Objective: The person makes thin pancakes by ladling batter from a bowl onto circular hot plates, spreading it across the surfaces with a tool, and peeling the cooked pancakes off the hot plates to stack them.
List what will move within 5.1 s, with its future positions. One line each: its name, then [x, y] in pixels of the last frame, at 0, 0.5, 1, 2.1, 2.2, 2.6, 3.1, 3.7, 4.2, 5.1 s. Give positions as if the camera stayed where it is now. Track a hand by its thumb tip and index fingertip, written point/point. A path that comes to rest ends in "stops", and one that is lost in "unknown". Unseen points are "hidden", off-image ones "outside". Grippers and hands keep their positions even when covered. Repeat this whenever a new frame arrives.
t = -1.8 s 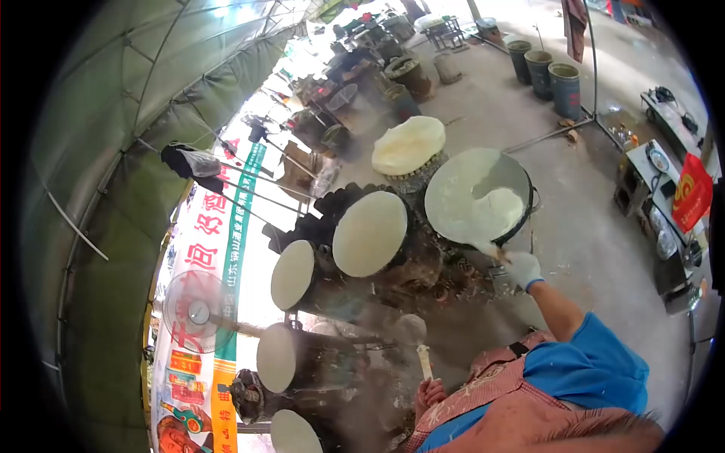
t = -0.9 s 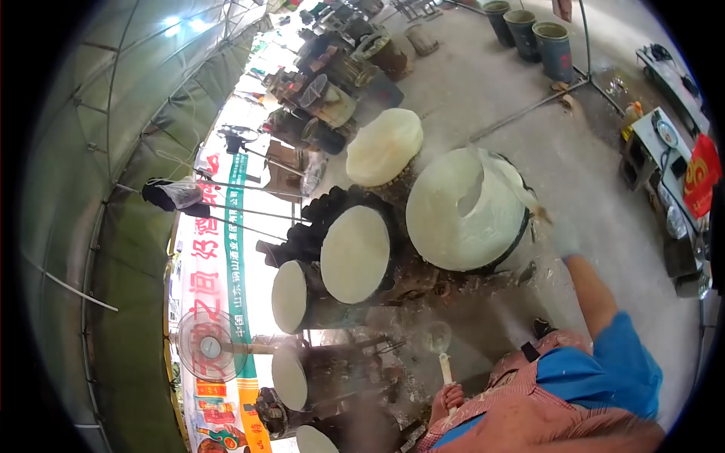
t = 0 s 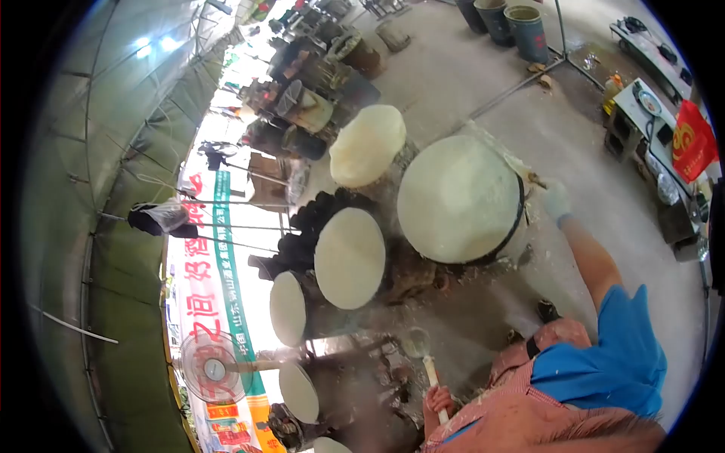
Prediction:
metal ladle with pale handle: [428, 364] [413, 292] [424, 292] [348, 389] [338, 391] [312, 391] [312, 380] [312, 380] [309, 381] [314, 364]
long flat wooden spreader: [504, 155] [491, 207] [484, 249] [319, 296] [311, 298] [308, 305] [304, 301] [291, 334] [276, 352] [208, 227]
thin round pancake: [288, 308] [288, 308] [288, 308] [288, 308] [288, 308] [288, 308] [288, 308] [288, 308] [282, 314] [252, 254]
left hand: [433, 385]/[432, 394] [422, 308]/[420, 320] [436, 305]/[440, 310] [355, 396]/[360, 401] [344, 397]/[349, 404] [316, 396]/[319, 404] [317, 386]/[320, 393] [316, 386]/[319, 388] [313, 387]/[316, 395] [318, 371]/[318, 379]
right hand: [530, 192]/[529, 189] [540, 215]/[542, 215] [528, 282]/[527, 274] [348, 293]/[357, 286] [337, 297]/[346, 291] [328, 307]/[334, 300] [320, 297]/[327, 292] [302, 323]/[308, 318] [294, 344]/[285, 334] [237, 236]/[240, 235]

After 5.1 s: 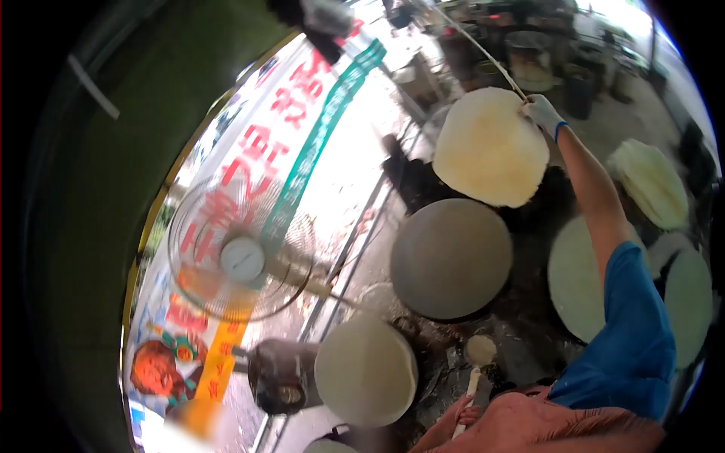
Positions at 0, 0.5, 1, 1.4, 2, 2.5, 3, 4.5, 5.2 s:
metal ladle with pale handle: [473, 379] [553, 358] [550, 373] [536, 397] [532, 409] [516, 430] [543, 406] hidden hidden
long flat wooden spreader: [481, 50] [697, 176] [667, 196] [587, 189] [598, 190] [628, 166] [661, 97] hidden hidden
thin round pancake: [491, 147] [665, 175] [671, 184] [671, 184] [671, 184] [671, 184] [671, 184] hidden hidden
thin round pancake: [580, 281] [580, 281] [580, 281] [580, 281] [612, 273] [650, 273] [707, 158] hidden hidden
left hand: [475, 393]/[468, 407] [551, 354]/[551, 371] [545, 398]/[548, 415] [536, 418]/[539, 434] [527, 435]/[539, 428] [511, 447]/outside [539, 426]/[541, 437] unknown
right hand: [521, 110]/[521, 112] [686, 196]/[685, 195] [669, 216]/[671, 217] [623, 216]/[622, 214] [643, 217]/[645, 212] [684, 212]/[685, 201] unknown

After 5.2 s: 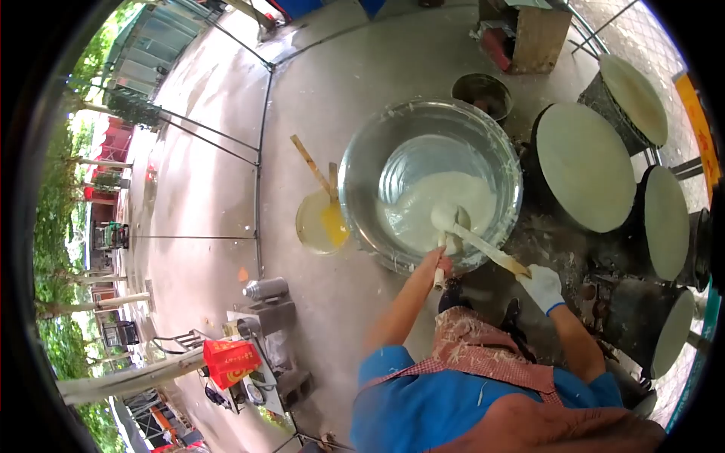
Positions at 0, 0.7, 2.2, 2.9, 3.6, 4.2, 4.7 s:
metal ladle with pale handle: [443, 243] [261, 237] [644, 431] [661, 391] [660, 394] [659, 388] [661, 380]
long flat wooden spreader: [485, 246] [536, 108] outside [625, 449] [633, 439] [630, 445] [639, 420]
left hand: [443, 245]/[439, 256] [304, 292]/[322, 302] [643, 421]/[646, 428] [659, 382]/[664, 386] [658, 385]/[663, 391] [654, 385]/[661, 384] [654, 382]/[663, 376]
right hand: [521, 277]/[531, 273] [606, 263]/[606, 243] outside [618, 448]/[618, 446] [612, 449]/[611, 447] outside/[610, 452] [608, 446]/[609, 444]

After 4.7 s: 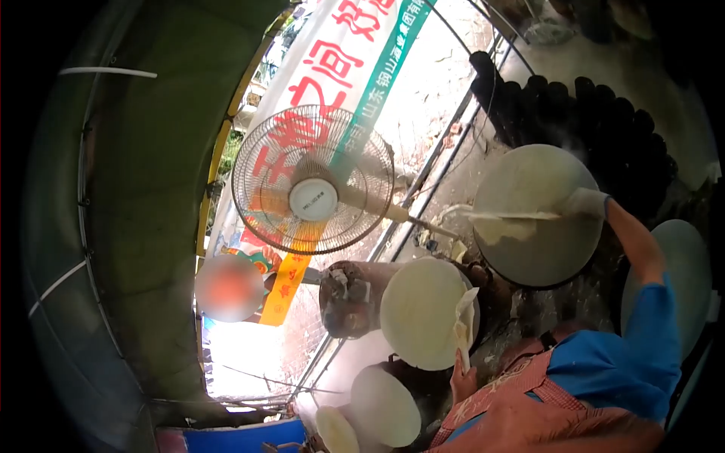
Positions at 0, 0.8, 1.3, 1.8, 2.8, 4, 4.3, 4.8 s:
metal ladle with pale handle: [462, 334] [456, 357] [440, 368] [428, 389] [464, 361] [471, 302] [501, 282] [493, 356]
long flat wooden spreader: [512, 215] [509, 222] [561, 295] [537, 315] [579, 186] [574, 256] [572, 273] [554, 269]
left hand: [472, 367]/[457, 350] [469, 385]/[456, 368] [446, 396]/[435, 377] [430, 420]/[432, 403] [453, 401]/[460, 395] [466, 319]/[463, 329] [512, 293]/[508, 296] [483, 366]/[497, 363]
right hand: [578, 222]/[575, 218] [565, 214]/[562, 209] [583, 340]/[582, 334] [540, 335]/[545, 331] [598, 234]/[602, 230] [599, 282]/[604, 282] [588, 311]/[593, 311] [590, 333]/[597, 324]

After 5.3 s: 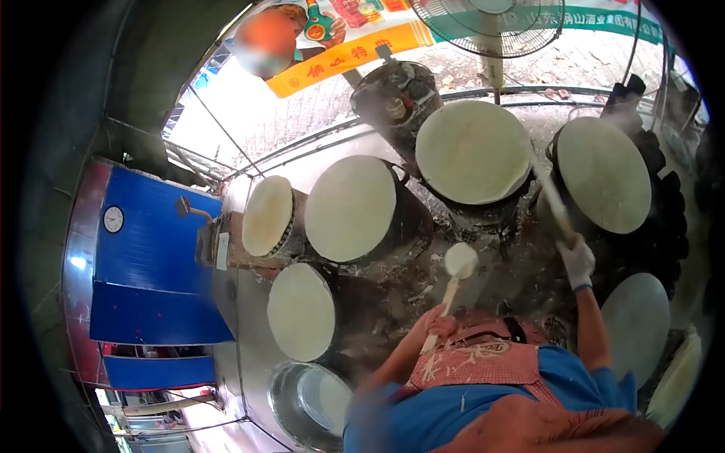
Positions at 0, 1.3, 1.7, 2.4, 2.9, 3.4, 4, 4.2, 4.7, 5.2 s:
metal ladle with pale handle: [451, 292] [389, 350] [370, 398] [347, 381] [346, 397] [347, 440] [327, 402] [324, 394] [321, 397] [326, 436]
long flat wooden spreader: [549, 193] [335, 105] [298, 132] [261, 163] [286, 301] [267, 370] [180, 217] [229, 171] [259, 175] [296, 391]
thin round pancake: [473, 152] [456, 77] [294, 187] [267, 220] [257, 231] [257, 231] [257, 231] [257, 231] hidden hidden
thin round pancake: [301, 311] [301, 311] [301, 311] [301, 311] [301, 311] [289, 319] [222, 244] [234, 224] [269, 215] [269, 215]
left hand: [442, 301]/[438, 316] [392, 364]/[397, 374] [381, 407]/[389, 414] [350, 386]/[349, 379] [356, 408]/[355, 405] [358, 449]/[352, 441] [334, 411]/[329, 400] [326, 398]/[323, 387] [324, 400]/[320, 390] [335, 438]/[336, 435]
right hand: [562, 242]/[571, 235] [377, 62]/[375, 59] [234, 179]/[239, 177] [282, 193]/[287, 195] [294, 297]/[295, 291] [283, 345]/[282, 339] [193, 216]/[197, 214] [240, 188]/[246, 189] [280, 192]/[288, 185] [289, 370]/[292, 365]

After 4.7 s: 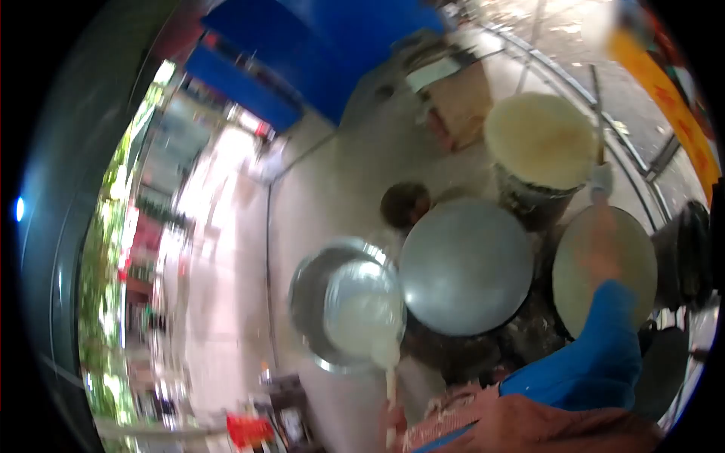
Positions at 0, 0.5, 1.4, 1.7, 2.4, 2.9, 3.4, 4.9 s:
metal ladle with pale handle: [391, 385] [330, 364] [266, 360] [186, 359] [337, 380] [446, 276] [405, 223] [378, 332]
long flat wooden spreader: [597, 117] [365, 320] [319, 356] [236, 318] [401, 394] [488, 326] [508, 290] [457, 271]
left hand: [390, 389]/[399, 380] [335, 378]/[338, 374] [267, 365]/[270, 374] [200, 376]/[210, 381] [334, 372]/[344, 376] [445, 297]/[445, 284] [408, 269]/[398, 241] [374, 362]/[368, 343]
right hand: [592, 160]/[601, 165] [391, 311]/[398, 308] [351, 384]/[357, 377] [307, 372]/[307, 358] [431, 430]/[445, 424] [498, 382]/[508, 374] [502, 331]/[507, 325] [495, 312]/[496, 310]

